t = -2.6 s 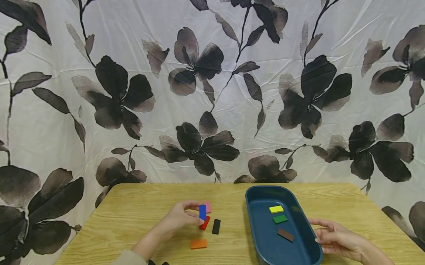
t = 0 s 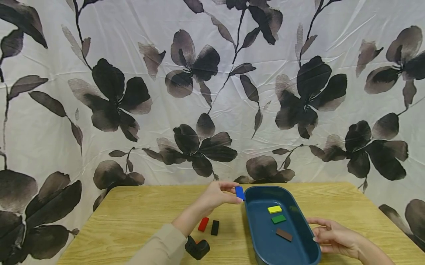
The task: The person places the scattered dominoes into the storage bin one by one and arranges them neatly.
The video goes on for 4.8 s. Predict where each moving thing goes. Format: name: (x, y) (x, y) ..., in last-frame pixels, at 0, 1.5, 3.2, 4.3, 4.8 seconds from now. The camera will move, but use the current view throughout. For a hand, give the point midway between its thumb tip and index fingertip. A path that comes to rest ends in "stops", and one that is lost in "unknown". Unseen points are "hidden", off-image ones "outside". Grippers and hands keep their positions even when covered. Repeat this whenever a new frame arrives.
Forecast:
blue domino: (240, 194) (255, 187) (268, 199) (268, 219) (267, 219)
left hand: (234, 192) (249, 185) (263, 199) (262, 218) (268, 204)

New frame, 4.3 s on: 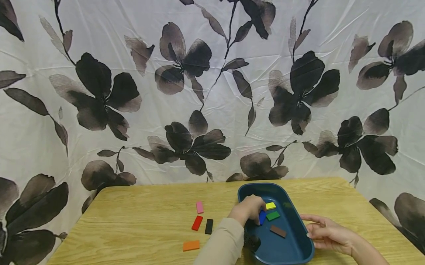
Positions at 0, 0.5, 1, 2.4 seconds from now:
left hand: (256, 216) (262, 202) (224, 189) (192, 206)

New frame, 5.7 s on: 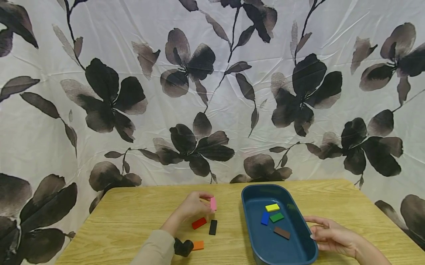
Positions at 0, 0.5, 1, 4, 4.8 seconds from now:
pink domino: (213, 204) (221, 202) (229, 201) (264, 197) (263, 207)
left hand: (208, 203) (216, 201) (224, 200) (257, 196) (256, 203)

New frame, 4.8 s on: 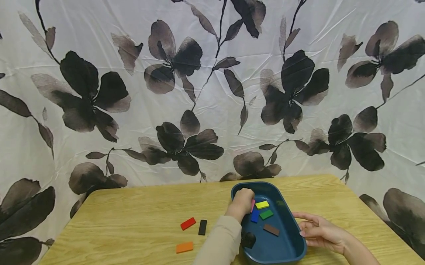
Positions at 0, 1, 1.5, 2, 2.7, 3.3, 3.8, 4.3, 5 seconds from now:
red domino: (188, 223) (188, 223) (188, 223) (188, 223) (188, 225) (187, 220) (190, 218) (197, 216) (214, 215)
left hand: (245, 202) (243, 192) (209, 193) (187, 211) (183, 225) (183, 220) (186, 218) (193, 216) (209, 215)

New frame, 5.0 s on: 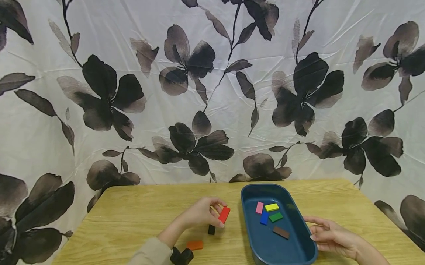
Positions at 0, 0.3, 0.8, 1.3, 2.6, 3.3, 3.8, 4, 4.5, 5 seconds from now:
red domino: (224, 214) (230, 215) (239, 217) (245, 216) (260, 219) (272, 214) (275, 215) (274, 215) (283, 220) (282, 232)
left hand: (219, 214) (225, 216) (234, 217) (240, 217) (254, 218) (265, 213) (268, 214) (268, 214) (275, 219) (274, 230)

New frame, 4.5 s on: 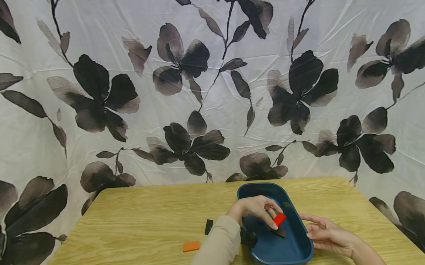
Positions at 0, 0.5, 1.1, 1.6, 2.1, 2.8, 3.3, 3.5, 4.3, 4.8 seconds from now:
red domino: (279, 219) (278, 231) (274, 241) (274, 239) (274, 244) stops
left hand: (271, 218) (270, 229) (267, 237) (267, 235) (269, 232) (256, 216) (233, 213) (223, 214) (204, 219) (204, 226)

